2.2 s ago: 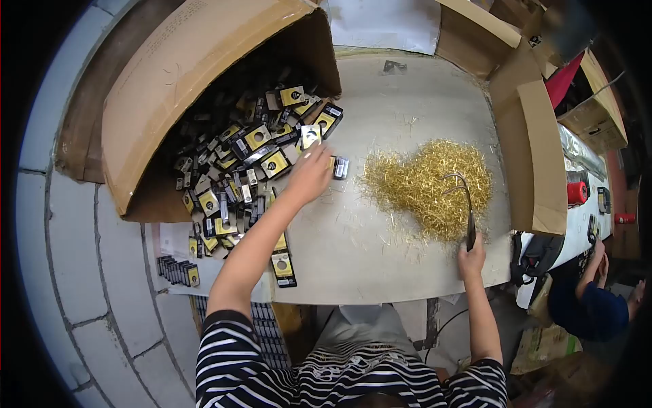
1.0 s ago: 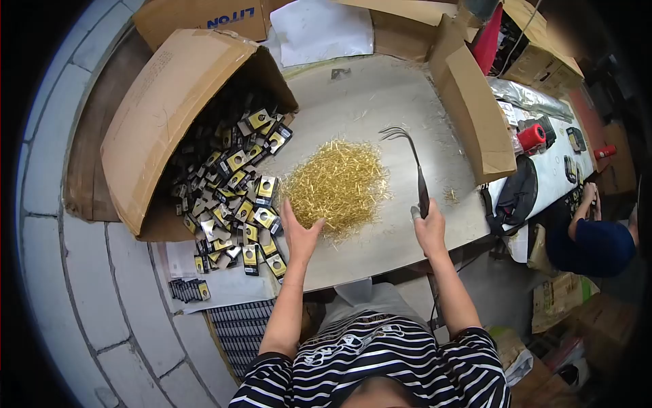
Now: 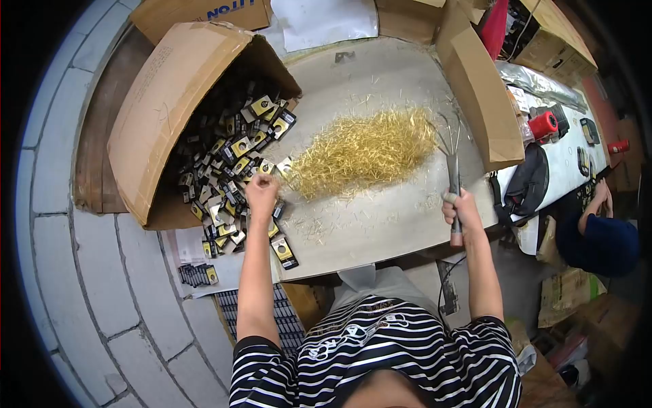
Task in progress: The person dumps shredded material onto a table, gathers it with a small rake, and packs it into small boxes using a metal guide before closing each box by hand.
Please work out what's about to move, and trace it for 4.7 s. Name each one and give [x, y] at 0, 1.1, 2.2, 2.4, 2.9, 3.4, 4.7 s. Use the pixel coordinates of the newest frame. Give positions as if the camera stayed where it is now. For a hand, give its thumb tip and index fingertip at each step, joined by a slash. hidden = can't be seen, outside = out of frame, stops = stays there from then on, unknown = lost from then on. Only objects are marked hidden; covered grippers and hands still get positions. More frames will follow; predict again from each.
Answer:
small metal hand rake: [453, 178] [446, 191] [509, 87] [494, 57] [444, 26] [387, 80] [403, 106]
tangled clump of gold shreds: [359, 153] [355, 154] [319, 98] [318, 76] [340, 8] [337, 87] [339, 103]
left hand: [271, 183]/[269, 180] [280, 191]/[272, 163] [214, 92]/[204, 58] [223, 45]/[214, 15] outside [303, 124]/[302, 106] [298, 319]/[298, 317]
right hand: [445, 194]/[447, 193] [435, 224]/[437, 220] [495, 108]/[492, 103] [482, 74]/[482, 73] [443, 21]/[434, 34] [403, 94]/[404, 84] [474, 229]/[482, 222]

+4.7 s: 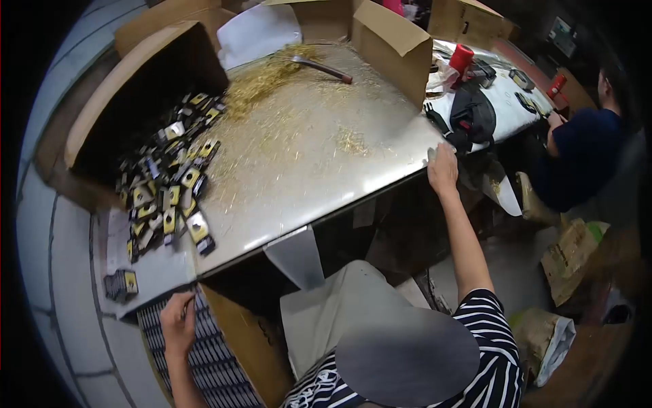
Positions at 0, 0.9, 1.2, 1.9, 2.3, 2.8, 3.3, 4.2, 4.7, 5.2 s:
small black and yellow box: hidden [193, 218] [249, 283] [325, 316] [323, 313] [325, 322] [306, 315] [309, 261] [290, 294] [286, 300]
left hand: [190, 301]/[190, 295] [195, 229]/[186, 227] [222, 290]/[224, 273] [318, 325]/[318, 306] [314, 328]/[309, 302] [320, 317]/[319, 309] [295, 314]/[297, 306] [271, 303]/[268, 291] [286, 302]/[264, 284] [286, 300]/[259, 287]
right hand: [427, 152]/[435, 142] [275, 205]/[274, 189] [274, 209]/[272, 197] [297, 274]/[285, 257] [320, 296]/[305, 292] [317, 310]/[308, 305] [307, 307]/[299, 304] [317, 250]/[310, 247] [289, 263]/[278, 262] [271, 285]/[264, 284]

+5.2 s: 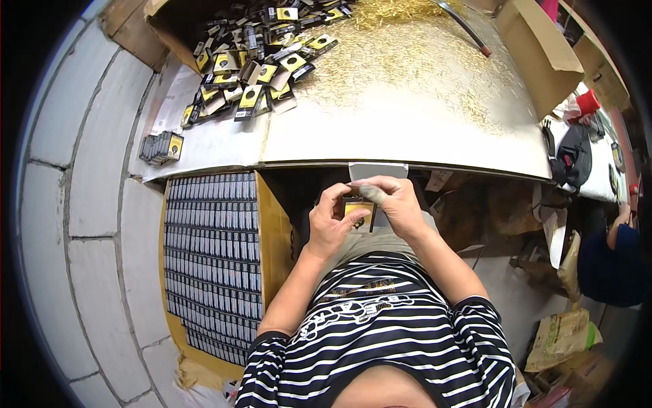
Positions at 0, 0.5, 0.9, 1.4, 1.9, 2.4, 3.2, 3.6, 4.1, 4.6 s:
small black and yellow box: [359, 213] [363, 212] [344, 192] [182, 150] stops
small black and yellow box: hidden hidden hidden hidden [176, 98] [340, 239] [370, 256] [351, 230] [346, 220] [388, 184]
left hand: [368, 213]/[346, 186] [367, 205]/[344, 166] [339, 183]/[317, 151] [183, 137]/[173, 129] [184, 98]/[165, 89] [344, 234]/[342, 224] [372, 253]/[376, 240] [353, 237]/[335, 209] [349, 222]/[324, 187] [322, 201]/[328, 193]
right hand: [365, 189]/[355, 185] [366, 188]/[358, 186] [332, 161]/[328, 155] [343, 147]/[334, 141] [346, 114]/[336, 96] [379, 118]/[379, 98] [379, 245]/[370, 236] [377, 212]/[361, 200] [361, 198]/[353, 196] [417, 166]/[413, 161]

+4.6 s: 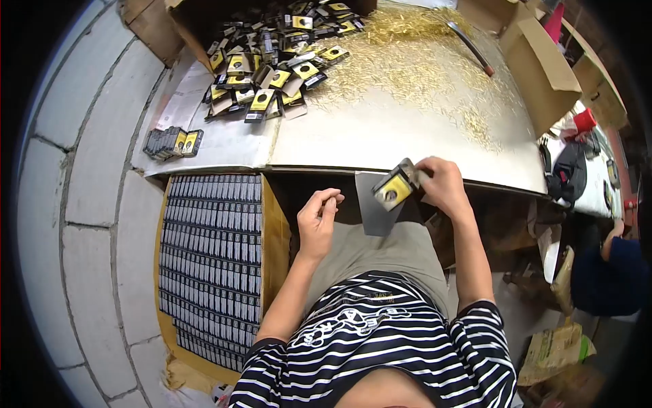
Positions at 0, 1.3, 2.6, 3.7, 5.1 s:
small black and yellow box: [394, 189] [376, 207] [371, 212] [297, 192] hidden
left hand: [332, 201]/[338, 194] [383, 215]/[369, 189] [377, 204]/[363, 176] [294, 175]/[288, 160] [228, 110]/[220, 105]
right hand: [422, 173]/[418, 168] [383, 183]/[363, 172] [381, 191]/[375, 186] [375, 195]/[369, 180] [436, 118]/[428, 99]

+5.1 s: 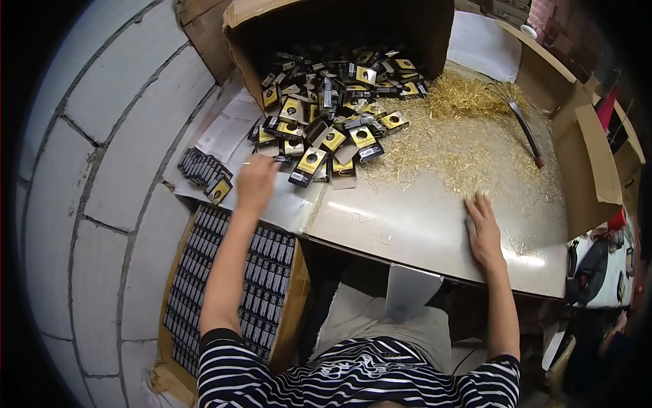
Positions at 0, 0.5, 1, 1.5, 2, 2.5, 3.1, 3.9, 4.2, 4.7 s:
small black and yellow box: [308, 166] [338, 170] [364, 319] [387, 330] [387, 331] [384, 332] [386, 323] [387, 314] [385, 310] [377, 306]
left hand: [276, 167]/[269, 159] [354, 173]/[346, 160] [366, 322]/[368, 305] [392, 321]/[397, 317] [387, 331]/[396, 312] [385, 327]/[392, 311] [381, 320]/[390, 303] [393, 321]/[390, 303] [396, 314]/[380, 283] [374, 298]/[372, 280]
right hand: [479, 218]/[475, 197] [457, 224]/[467, 202] [452, 216]/[452, 208] [438, 240]/[447, 221] [424, 314]/[418, 300] [396, 325]/[389, 316] [391, 317]/[386, 311] [405, 305]/[394, 291] [399, 304]/[394, 296] [386, 304]/[379, 286]

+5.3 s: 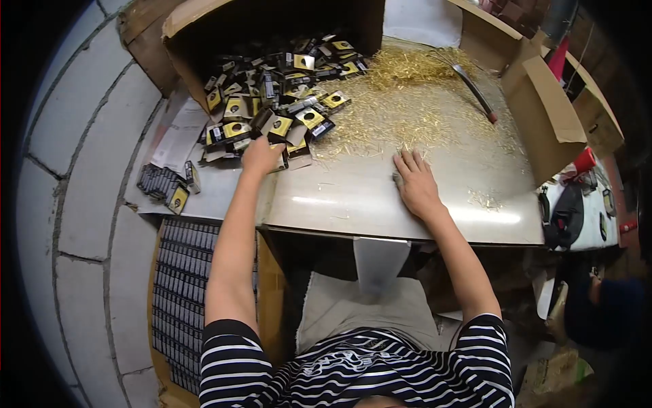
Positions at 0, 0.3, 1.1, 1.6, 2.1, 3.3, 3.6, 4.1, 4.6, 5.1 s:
small black and yellow box: [275, 159] [279, 179] [367, 302] [363, 309] [358, 300] [353, 287] [357, 290] [202, 181] [185, 200] [193, 179]
left hand: [280, 148]/[264, 141] [283, 179]/[272, 166] [365, 310]/[368, 292] [362, 321]/[351, 297] [365, 305]/[348, 290] [357, 291]/[327, 251] [358, 285]/[332, 252] [199, 178]/[196, 190] [191, 211]/[165, 191] [201, 174]/[175, 160]
right hand: [390, 177]/[389, 161] [420, 184]/[424, 167] [389, 293]/[380, 281] [379, 298]/[359, 278] [374, 289]/[362, 251] [356, 272]/[349, 269] [357, 276]/[347, 274] [391, 232]/[383, 233] [384, 243]/[378, 243] [465, 216]/[464, 205]

